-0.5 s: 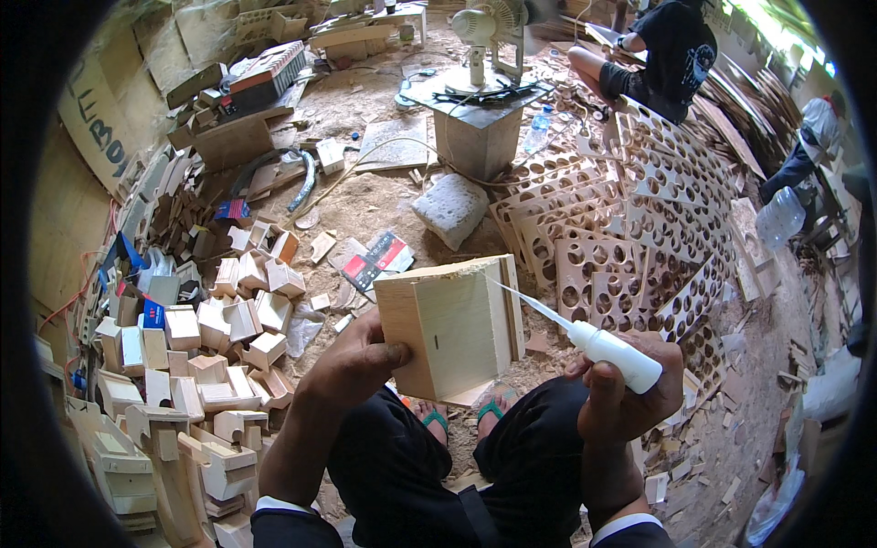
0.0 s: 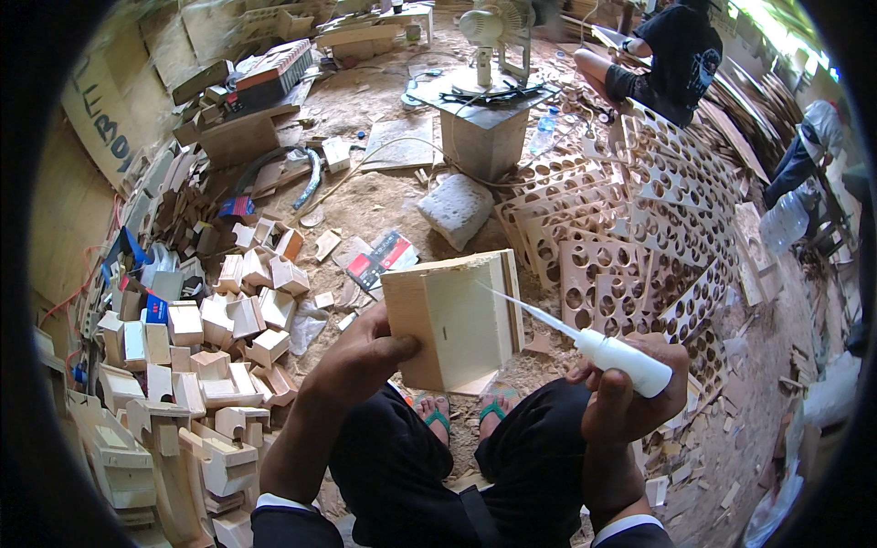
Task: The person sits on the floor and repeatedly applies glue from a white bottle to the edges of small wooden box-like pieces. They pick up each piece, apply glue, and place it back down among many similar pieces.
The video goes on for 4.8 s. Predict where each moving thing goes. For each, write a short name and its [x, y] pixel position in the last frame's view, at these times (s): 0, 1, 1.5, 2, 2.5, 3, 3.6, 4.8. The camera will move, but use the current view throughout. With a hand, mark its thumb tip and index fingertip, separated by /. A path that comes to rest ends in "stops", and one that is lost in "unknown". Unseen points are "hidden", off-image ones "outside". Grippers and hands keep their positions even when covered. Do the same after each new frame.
small plywood box with a ledge: [454, 322] [404, 276] [405, 277] [406, 277] [400, 271] [388, 254] [419, 289] [419, 290]
white glue bottle with long nozzle: [622, 362] [587, 365] [588, 367] [585, 367] [609, 364] [621, 369] [584, 403] [581, 407]
left hand: [416, 347]/[433, 309] [371, 331]/[378, 269] [372, 335]/[383, 274] [374, 335]/[380, 272] [345, 302]/[374, 264] [324, 281]/[374, 258] [352, 313]/[384, 291] [377, 330]/[354, 300]
right hand: [608, 379]/[628, 346] [566, 369]/[599, 349] [562, 372]/[599, 350] [559, 372]/[595, 351] [598, 376]/[620, 346] [613, 388]/[634, 352] [562, 422]/[598, 378] [545, 428]/[588, 380]

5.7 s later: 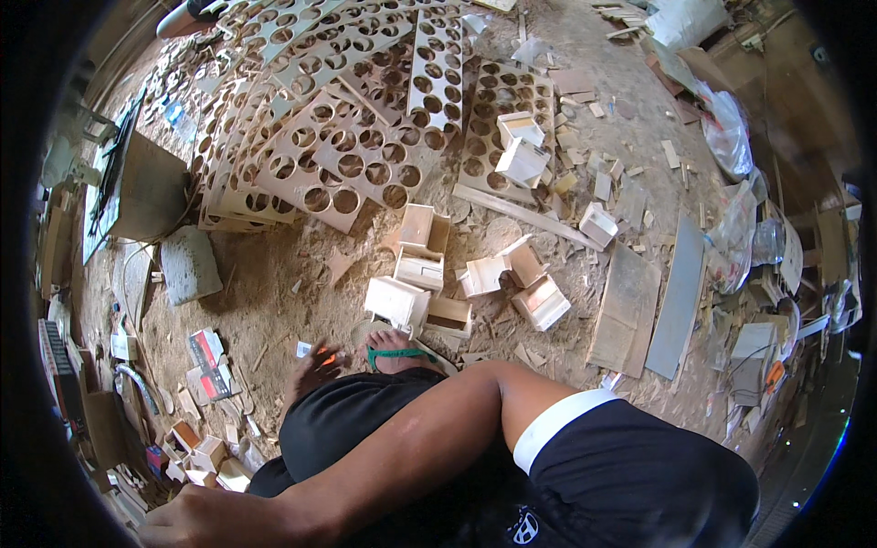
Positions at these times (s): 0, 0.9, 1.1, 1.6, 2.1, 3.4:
white glue bottle with long nozzle: hidden [189, 515] [192, 492] hidden hidden hidden
small pale wooden box: [599, 225] [599, 225] [599, 225] [599, 225] [596, 228] [473, 249]
left hand: [303, 354]/[318, 343] [143, 444]/[135, 415] [164, 445]/[155, 415] [164, 462]/[172, 454] [168, 465]/[173, 453] [178, 507]/[182, 486]

